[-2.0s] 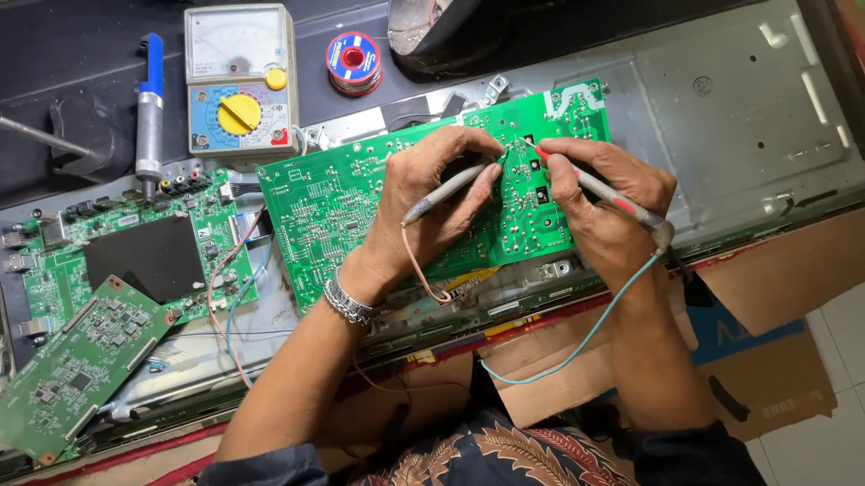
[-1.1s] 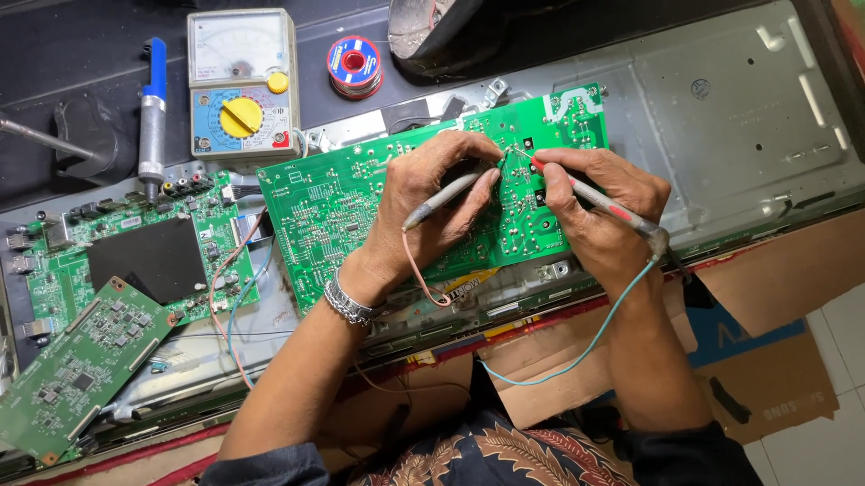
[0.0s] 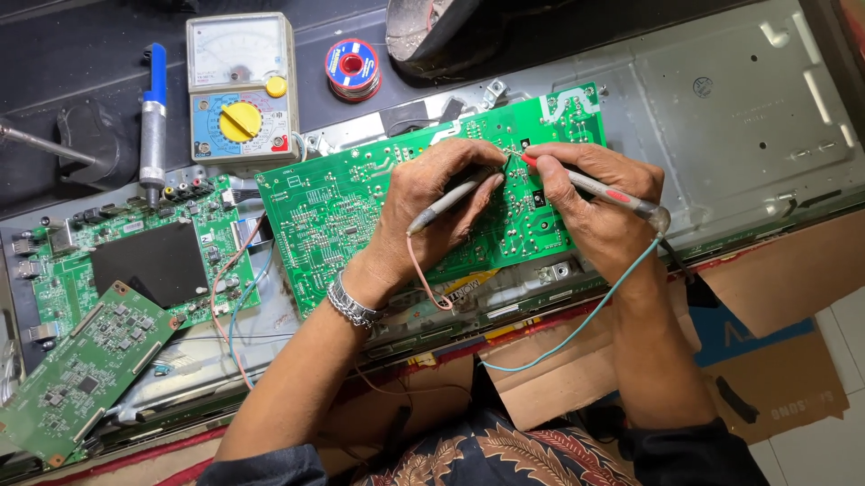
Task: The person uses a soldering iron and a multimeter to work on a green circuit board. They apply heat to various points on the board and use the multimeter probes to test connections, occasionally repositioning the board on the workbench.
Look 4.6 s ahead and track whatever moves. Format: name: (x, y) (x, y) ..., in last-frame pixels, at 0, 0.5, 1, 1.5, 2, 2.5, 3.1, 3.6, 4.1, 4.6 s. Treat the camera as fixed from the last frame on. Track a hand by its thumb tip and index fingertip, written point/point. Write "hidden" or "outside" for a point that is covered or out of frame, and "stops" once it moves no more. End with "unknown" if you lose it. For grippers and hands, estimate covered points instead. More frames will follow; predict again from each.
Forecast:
red-tipped multimeter probe with blue lead: (596, 189) (610, 190) (616, 205) (612, 203) (618, 204) (617, 205) (616, 208) (612, 204) (621, 204) (649, 201)
gray multimeter probe with pink lead: (447, 201) (441, 206) (443, 222) (447, 220) (443, 223) (446, 220) (446, 220) (447, 219) (445, 215) (250, 273)
left hand: (496, 174)/(505, 167) (496, 179)/(505, 172) (503, 199)/(510, 197) (503, 194)/(507, 198) (499, 193)/(505, 196) (500, 193)/(504, 199) (500, 192)/(503, 195) (505, 195)/(509, 199) (500, 192)/(508, 190) (247, 217)/(266, 199)
right hand: (541, 154)/(531, 149) (559, 151)/(544, 151) (559, 168)/(543, 174) (555, 168)/(539, 176) (563, 166)/(542, 178) (564, 167)/(544, 179) (563, 167)/(544, 179) (556, 168)/(538, 175) (571, 163)/(551, 167) (614, 161)/(614, 132)

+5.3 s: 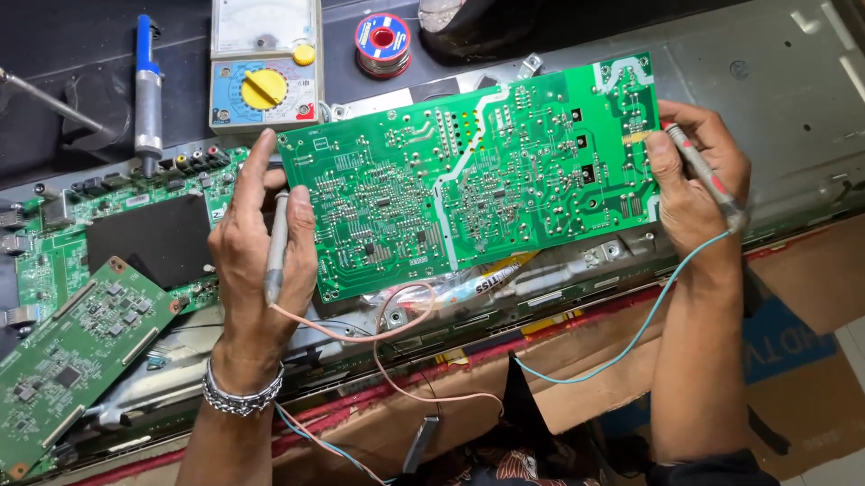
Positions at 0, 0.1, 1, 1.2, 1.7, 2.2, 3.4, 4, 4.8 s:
gray multimeter probe with pink lead: (277, 246) (267, 244) (261, 200) (266, 202) (267, 203) (252, 200) (258, 201) (263, 200) (248, 193)
left hand: (296, 188)/(264, 133) (293, 184)/(266, 133) (283, 139)/(274, 190) (286, 142)/(278, 187) (283, 141)/(278, 187) (277, 145)/(286, 180) (277, 151)/(286, 177) (275, 153)/(277, 187) (280, 157)/(289, 182)

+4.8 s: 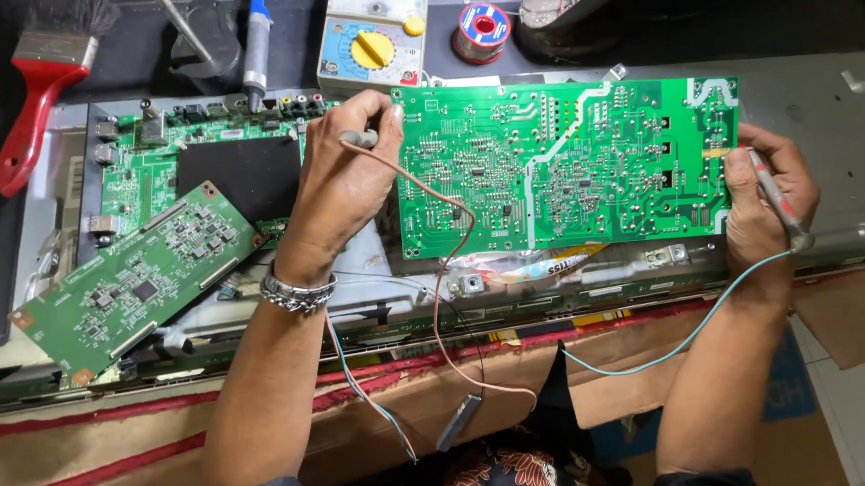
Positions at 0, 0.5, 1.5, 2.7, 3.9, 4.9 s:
gray multimeter probe with pink lead: (358, 139) (339, 142) (333, 146) (334, 147) (340, 147) (343, 148)
left hand: (398, 108)/(397, 136) (405, 113)/(412, 127) (403, 114)/(412, 126) (405, 115)/(418, 120) stops

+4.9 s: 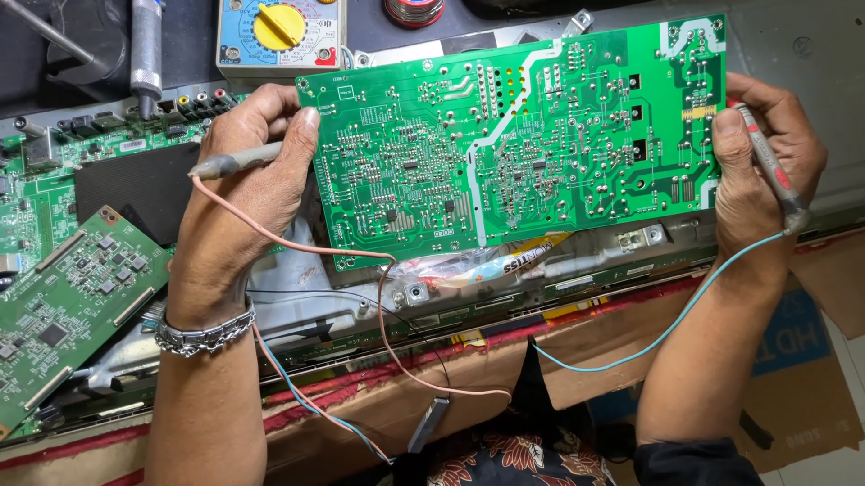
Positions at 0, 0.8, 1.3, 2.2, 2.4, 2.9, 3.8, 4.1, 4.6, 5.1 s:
large green circuit board: (514, 142) (515, 142) (514, 139) (515, 138) (514, 137) (524, 137) (529, 136) stops
gray multimeter probe with pink lead: (239, 161) (238, 161) (234, 161) (232, 162) (233, 162) (256, 162) (276, 164) stops
left hand: (311, 111)/(333, 117) (312, 110)/(334, 116) (313, 113)/(334, 110) (314, 113)/(331, 113) (315, 112)/(335, 113) (318, 117)/(332, 76) (328, 117)/(326, 71) stops
right hand: (722, 111)/(723, 83) (721, 112)/(722, 83) (724, 113)/(724, 82) (725, 112)/(722, 82) (730, 110)/(722, 81) (787, 117)/(740, 78) (761, 120)/(750, 75) (757, 120)/(749, 75) (750, 122)/(746, 76) (749, 122)/(745, 77)

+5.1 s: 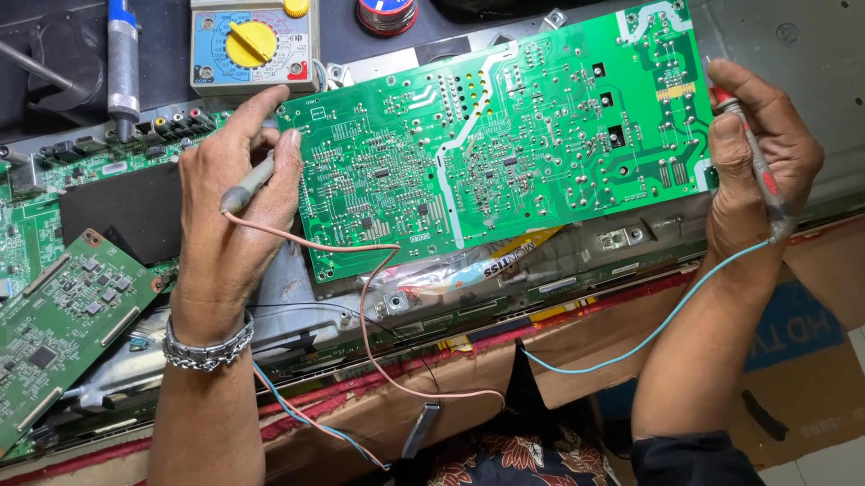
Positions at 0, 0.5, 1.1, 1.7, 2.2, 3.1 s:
red-tipped multimeter probe with blue lead: (755, 159) (754, 158) (755, 159) (753, 160) (752, 159) (804, 140)
right hand: (721, 116)/(718, 69) (721, 116)/(719, 70) (714, 120)/(717, 69) (713, 121)/(717, 71) (714, 120)/(715, 72) (790, 101)/(792, 61)

